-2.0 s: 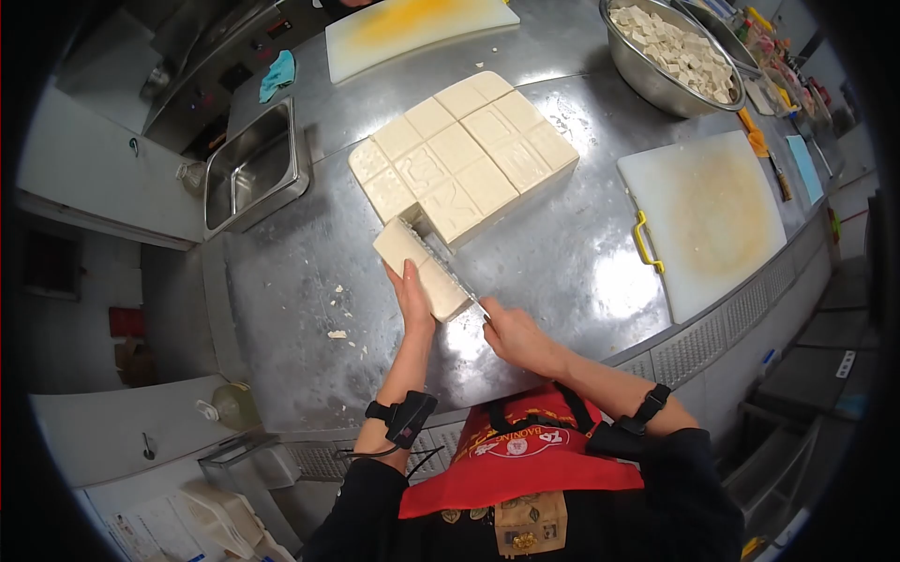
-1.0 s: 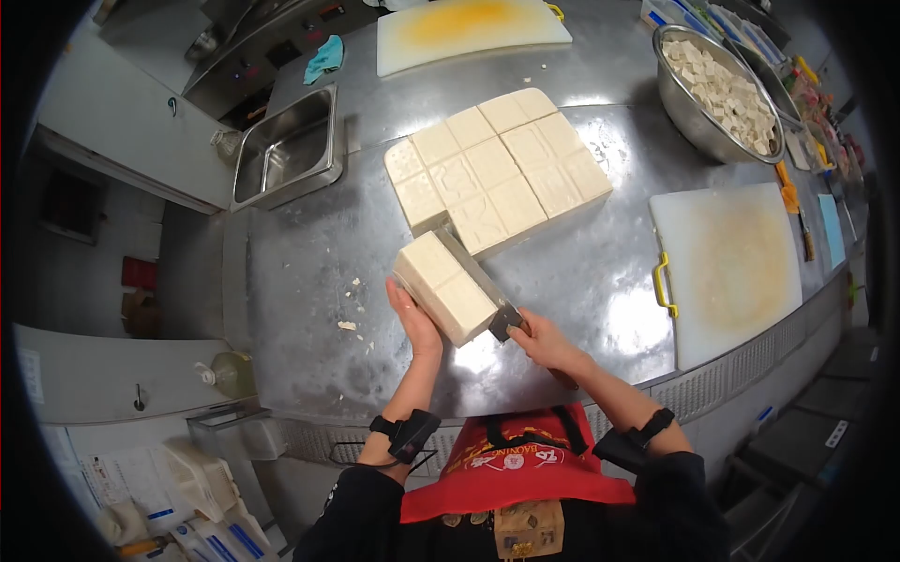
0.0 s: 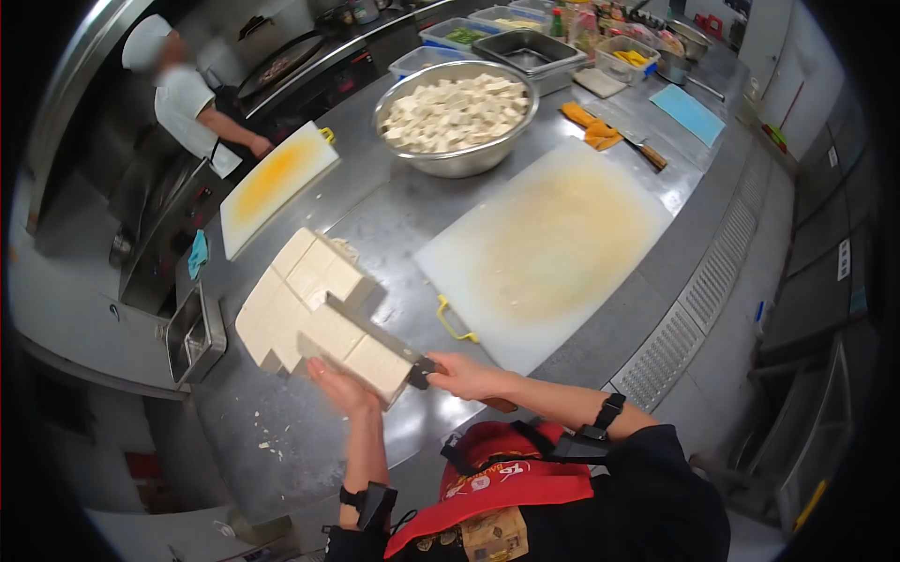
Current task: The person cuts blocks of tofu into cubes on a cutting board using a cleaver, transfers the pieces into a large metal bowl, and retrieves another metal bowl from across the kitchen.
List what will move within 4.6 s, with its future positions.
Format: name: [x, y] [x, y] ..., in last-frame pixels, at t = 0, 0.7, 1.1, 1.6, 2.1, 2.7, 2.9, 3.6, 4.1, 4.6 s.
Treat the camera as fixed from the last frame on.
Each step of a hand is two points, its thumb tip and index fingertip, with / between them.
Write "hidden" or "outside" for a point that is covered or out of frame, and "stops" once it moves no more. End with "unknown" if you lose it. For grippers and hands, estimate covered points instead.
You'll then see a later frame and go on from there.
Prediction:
steel cleaver with wooden handle: [380, 337] [597, 212] [586, 197] [578, 189] [576, 194] [579, 183] [574, 186] [575, 191] [570, 209] [599, 221]
rectangular piece of tofu: [357, 353] [573, 216] [566, 210] [561, 219] [565, 215] [563, 221] [561, 221] [562, 221] [561, 220] [588, 221]
left hand: [315, 361]/[312, 354] [546, 207]/[522, 216] [552, 208]/[524, 221] [562, 219]/[538, 236] [548, 212]/[512, 218] [542, 209]/[522, 210] [542, 209]/[520, 209] [543, 208]/[519, 210] [542, 205]/[517, 201] [596, 203]/[587, 211]
right hand: [429, 378]/[422, 373] [625, 255]/[622, 251] [625, 219]/[624, 219] [621, 207]/[617, 206] [616, 213]/[615, 210] [630, 203]/[631, 201] [624, 208]/[626, 205] [624, 212]/[626, 210] [611, 233]/[613, 229] [617, 237]/[616, 231]

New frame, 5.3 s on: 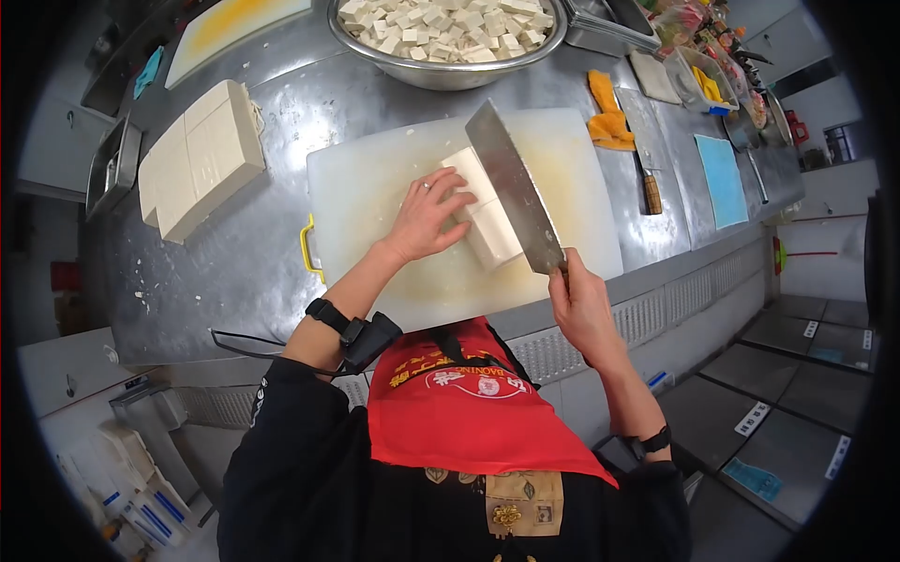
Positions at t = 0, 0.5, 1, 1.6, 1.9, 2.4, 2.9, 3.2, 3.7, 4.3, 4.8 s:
steel cleaver with wooden handle: [515, 188] [503, 198] [487, 201] [503, 188] [498, 193] [489, 200] [475, 209] [480, 209] [543, 167] [565, 163] [553, 167]
rectangular piece of tofu: [482, 209] [481, 213] [486, 203] [482, 212] [479, 214] [475, 220] [485, 207] [491, 206] [485, 202] [520, 194] [524, 194]
left hand: [463, 224]/[471, 201] [466, 226]/[471, 202] [467, 225]/[470, 202] [461, 225]/[471, 202] [454, 221]/[461, 201] [451, 220]/[459, 202] [458, 220]/[445, 183] [472, 214]/[454, 177] [467, 205]/[431, 174] [495, 173]/[477, 166] [483, 151]/[456, 151]
right hand: [554, 273]/[559, 265] [545, 274]/[552, 269] [517, 264]/[525, 261] [541, 268]/[550, 262] [540, 268]/[548, 264] [532, 271]/[539, 266] [505, 273]/[513, 269] [507, 273]/[513, 265] [571, 230]/[573, 226] [593, 220]/[594, 212] [583, 223]/[585, 219]

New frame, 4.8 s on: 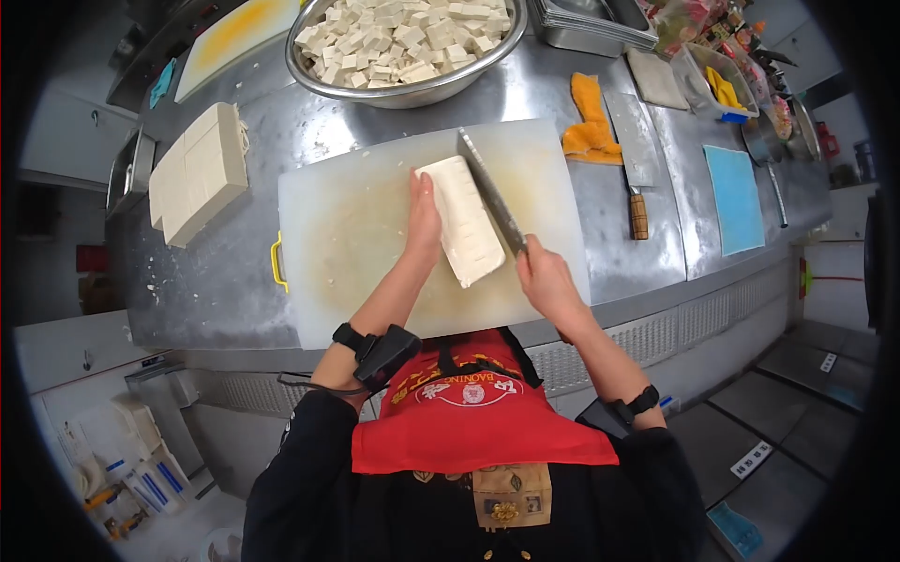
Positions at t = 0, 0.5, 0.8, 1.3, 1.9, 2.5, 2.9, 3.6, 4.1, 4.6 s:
steel cleaver with wooden handle: [491, 192] [481, 190] [472, 197] [464, 201] [471, 212] [485, 241] [460, 202] [454, 215] [455, 219] [436, 212]
left hand: [414, 177]/[401, 174] [443, 196]/[416, 181] [442, 196]/[415, 182] unknown
right hand: [522, 255]/[528, 251] [512, 260]/[519, 255] [505, 276]/[514, 270] [495, 274]/[508, 272] [492, 283]/[503, 281] [499, 289]/[512, 282] [495, 287]/[507, 280] [476, 289]/[488, 284] [479, 292]/[487, 277] [474, 296]/[485, 287]

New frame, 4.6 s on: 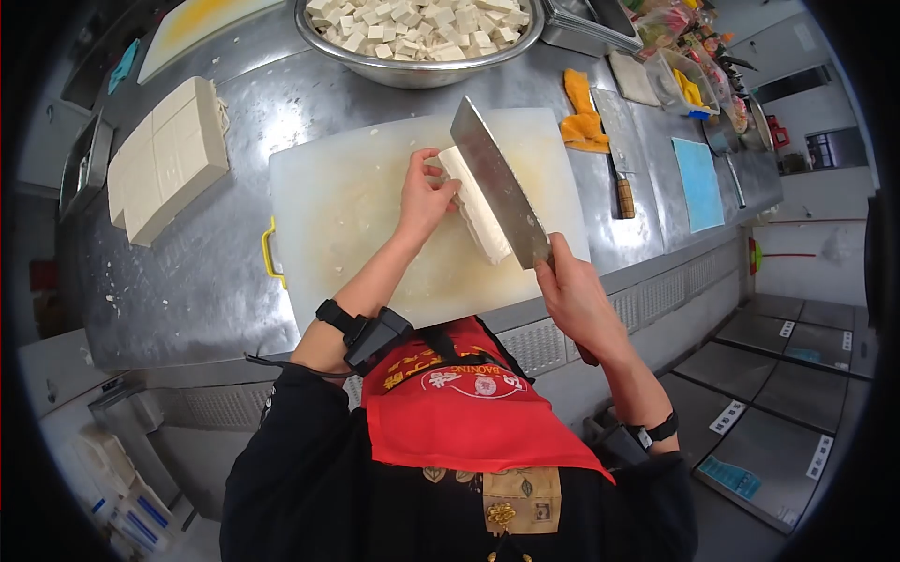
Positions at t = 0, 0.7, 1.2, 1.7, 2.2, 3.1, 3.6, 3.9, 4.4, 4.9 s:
steel cleaver with wooden handle: [501, 184] [486, 194] [480, 200] [539, 141] [459, 108] [464, 152] [496, 138] [485, 134] [487, 148] [469, 168]
rectangular piece of tofu: [477, 207] [478, 205] [490, 199] [483, 199] [483, 189] [486, 183] [507, 181] [507, 181] [487, 188] [478, 190]
left hand: [458, 184]/[438, 154] [456, 184]/[437, 154] [473, 217]/[458, 177] [472, 207]/[441, 173] [501, 197]/[444, 188] [507, 200]/[444, 190] [495, 107]/[483, 138] [491, 104]/[475, 91] [531, 243]/[530, 210] [529, 248]/[528, 214]
right hand: [544, 263]/[550, 254] [520, 265]/[531, 261] [503, 271]/[512, 264] [582, 231]/[582, 214] [545, 111]/[541, 106] [525, 129]/[525, 123] [534, 126]/[530, 121] [554, 115]/[550, 110] [561, 122]/[559, 115] [535, 141]/[533, 136]

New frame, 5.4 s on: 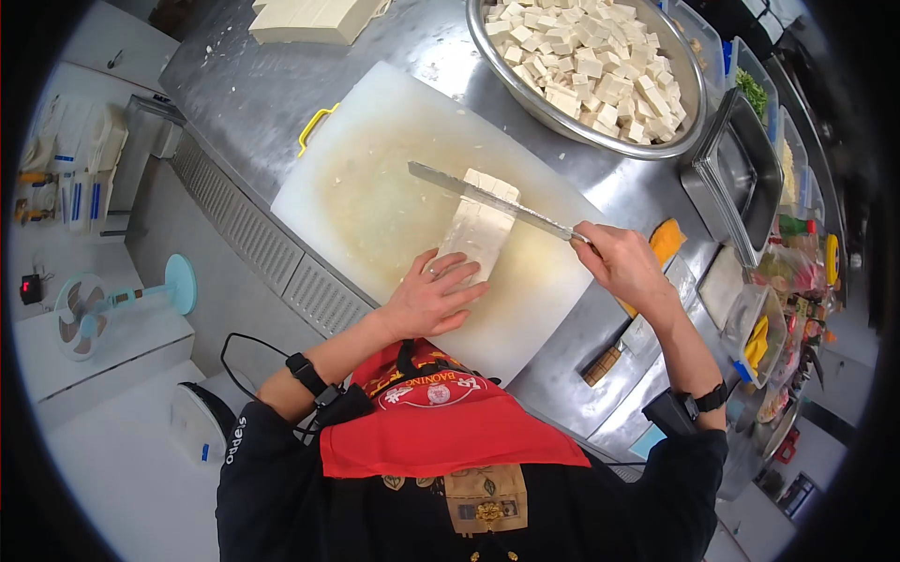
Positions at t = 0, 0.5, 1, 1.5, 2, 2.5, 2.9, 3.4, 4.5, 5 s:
steel cleaver with wooden handle: [488, 200] [479, 222] [483, 225] [471, 234] [476, 243] [469, 250] [468, 252] [459, 265] [440, 291] [444, 276]
left hand: [462, 312]/[486, 287] [457, 315]/[481, 289] [449, 322]/[473, 297] [447, 321]/[473, 295] [440, 329]/[468, 305] [439, 328]/[466, 304] [441, 330]/[467, 304] [439, 327]/[466, 303] [434, 335]/[459, 319] [438, 325]/[465, 306]
right hand: [578, 247]/[581, 240] [557, 261]/[566, 257] [565, 271]/[572, 266] [545, 273]/[554, 267] [560, 294]/[566, 288] [541, 292]/[547, 285] [547, 297]/[552, 292] [530, 305]/[539, 300] [524, 331]/[535, 325] [513, 312]/[524, 308]

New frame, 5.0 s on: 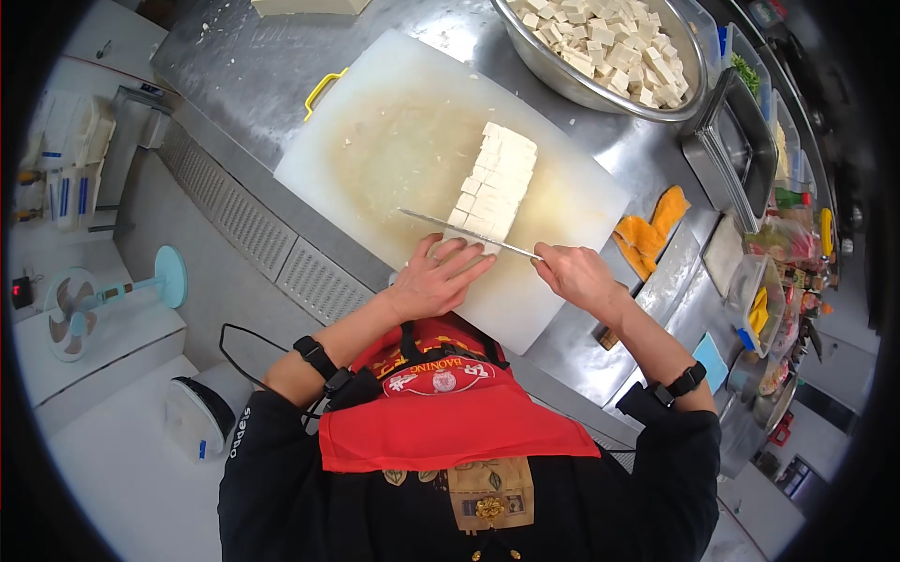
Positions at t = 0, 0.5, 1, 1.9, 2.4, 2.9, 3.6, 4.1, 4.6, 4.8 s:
steel cleaver with wooden handle: [467, 232] [566, 189] [534, 258] [553, 302] [580, 304] [682, 117] [725, 30] [748, 105] [592, 243] [584, 233]
rectangular piece of tofu: [494, 187] [495, 194] [506, 197] [574, 268] [619, 257] [724, 63] outside hidden hidden hidden
left hand: [460, 284]/[491, 259] [449, 258]/[462, 211] [489, 215]/[485, 165] [576, 289]/[584, 236] [621, 282]/[643, 220] [709, 63]/outside outside [550, 12]/[552, 1] [557, 156]/[555, 132] [570, 165]/[563, 142]
right hand: [539, 266]/[549, 262] [586, 278]/[583, 291] [515, 313]/[512, 317] [523, 343]/[524, 342] [554, 332]/[554, 335] [673, 164]/[672, 167] [710, 71]/[711, 77] [725, 177]/[720, 184] [576, 297]/[574, 299] [563, 286]/[562, 285]

